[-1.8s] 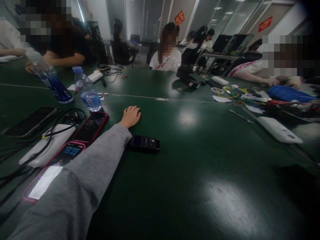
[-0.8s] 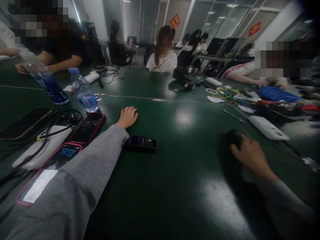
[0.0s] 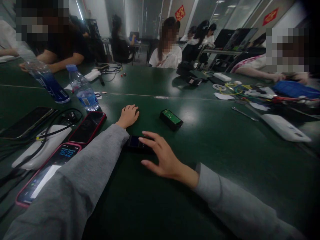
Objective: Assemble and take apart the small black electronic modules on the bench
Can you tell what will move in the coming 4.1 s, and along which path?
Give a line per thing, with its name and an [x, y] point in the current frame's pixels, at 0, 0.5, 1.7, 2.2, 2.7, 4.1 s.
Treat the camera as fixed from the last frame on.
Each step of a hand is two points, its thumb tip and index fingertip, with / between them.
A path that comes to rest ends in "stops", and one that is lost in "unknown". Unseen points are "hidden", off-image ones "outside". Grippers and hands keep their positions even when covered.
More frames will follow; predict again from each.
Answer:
black module casing: [138, 143] [150, 120] [147, 119] stops
right hand: [146, 155]/[142, 136] [152, 128]/[153, 114] [148, 130]/[148, 122] stops

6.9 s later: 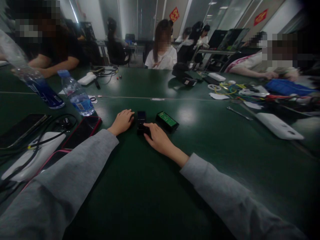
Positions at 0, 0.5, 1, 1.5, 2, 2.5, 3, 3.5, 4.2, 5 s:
left hand: [133, 118]/[134, 113] [133, 117]/[134, 113] [133, 116]/[135, 112] [134, 117]/[135, 112] [133, 117]/[136, 113] [116, 110]/[118, 108] [128, 119]/[124, 122] [130, 116]/[120, 117] [140, 126]/[130, 123] [140, 128]/[130, 124]

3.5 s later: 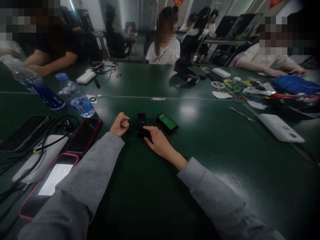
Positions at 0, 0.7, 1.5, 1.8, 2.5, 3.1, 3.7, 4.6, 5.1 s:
left hand: [130, 119]/[119, 120] [140, 129]/[130, 126] stops
right hand: [146, 138]/[144, 128] [146, 138]/[143, 128] [147, 138]/[145, 125] [146, 138]/[146, 123] stops

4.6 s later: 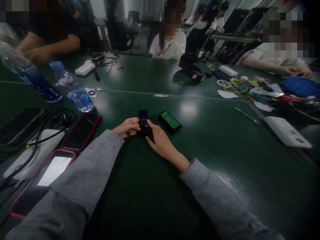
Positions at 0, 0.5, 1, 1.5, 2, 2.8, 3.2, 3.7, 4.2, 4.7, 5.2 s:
black module casing: [170, 123] [170, 123] [170, 123] [170, 123] [166, 121] [176, 121] [173, 122] [173, 122] [174, 121] stops
green circuit board with small screen: [170, 120] [170, 120] [170, 120] [170, 120] [169, 119] [177, 120] [175, 120] [175, 120] hidden hidden hidden
left hand: [141, 130]/[131, 123] [141, 130]/[131, 124] [141, 129]/[131, 123] [141, 129]/[131, 123] [139, 123]/[128, 120] stops
right hand: [148, 136]/[148, 120] [148, 136]/[148, 120] [148, 137]/[148, 119] [147, 136]/[148, 119] [166, 122]/[171, 110] [178, 127]/[183, 118] [174, 127]/[180, 119] [173, 127]/[183, 117] [177, 130]/[177, 116] [167, 132]/[170, 117] [172, 129]/[173, 116]

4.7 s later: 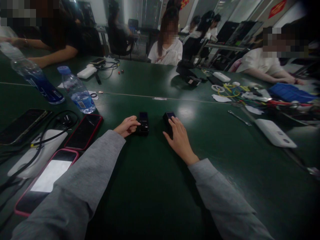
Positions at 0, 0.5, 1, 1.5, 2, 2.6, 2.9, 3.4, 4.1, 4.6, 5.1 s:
black module casing: [143, 123] [144, 123] [143, 123] [143, 122] [143, 123] [143, 123] [143, 123] [143, 123] [141, 123] [143, 121] [154, 119]
black module casing: [170, 121] [171, 121] [175, 120] [166, 118] [163, 123] stops
green circuit board with small screen: hidden hidden hidden [176, 117] [176, 117] [176, 119] [185, 120] [191, 122] stops
left hand: [141, 124]/[130, 121] [141, 124]/[131, 122] [141, 124]/[131, 122] [142, 124]/[131, 122] [142, 124]/[131, 122] [142, 124]/[131, 122] [141, 124]/[131, 122] [139, 121]/[128, 120] [137, 119]/[126, 119] [137, 119]/[127, 119] [140, 122]/[129, 120]
right hand: [166, 132]/[169, 119] [170, 130]/[171, 118] [174, 128]/[175, 117] [167, 129]/[168, 118] [161, 131]/[164, 121] [176, 126]/[175, 117] [186, 126]/[185, 117] [150, 134]/[151, 121] [137, 133]/[139, 119] [139, 131]/[145, 116] [151, 127]/[155, 114]

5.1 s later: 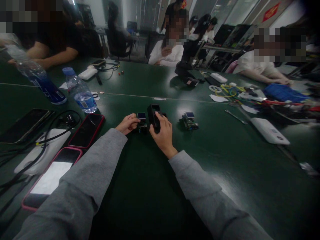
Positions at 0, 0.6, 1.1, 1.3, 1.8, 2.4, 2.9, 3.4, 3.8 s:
right hand: [152, 125]/[156, 113] [153, 128]/[154, 119] stops

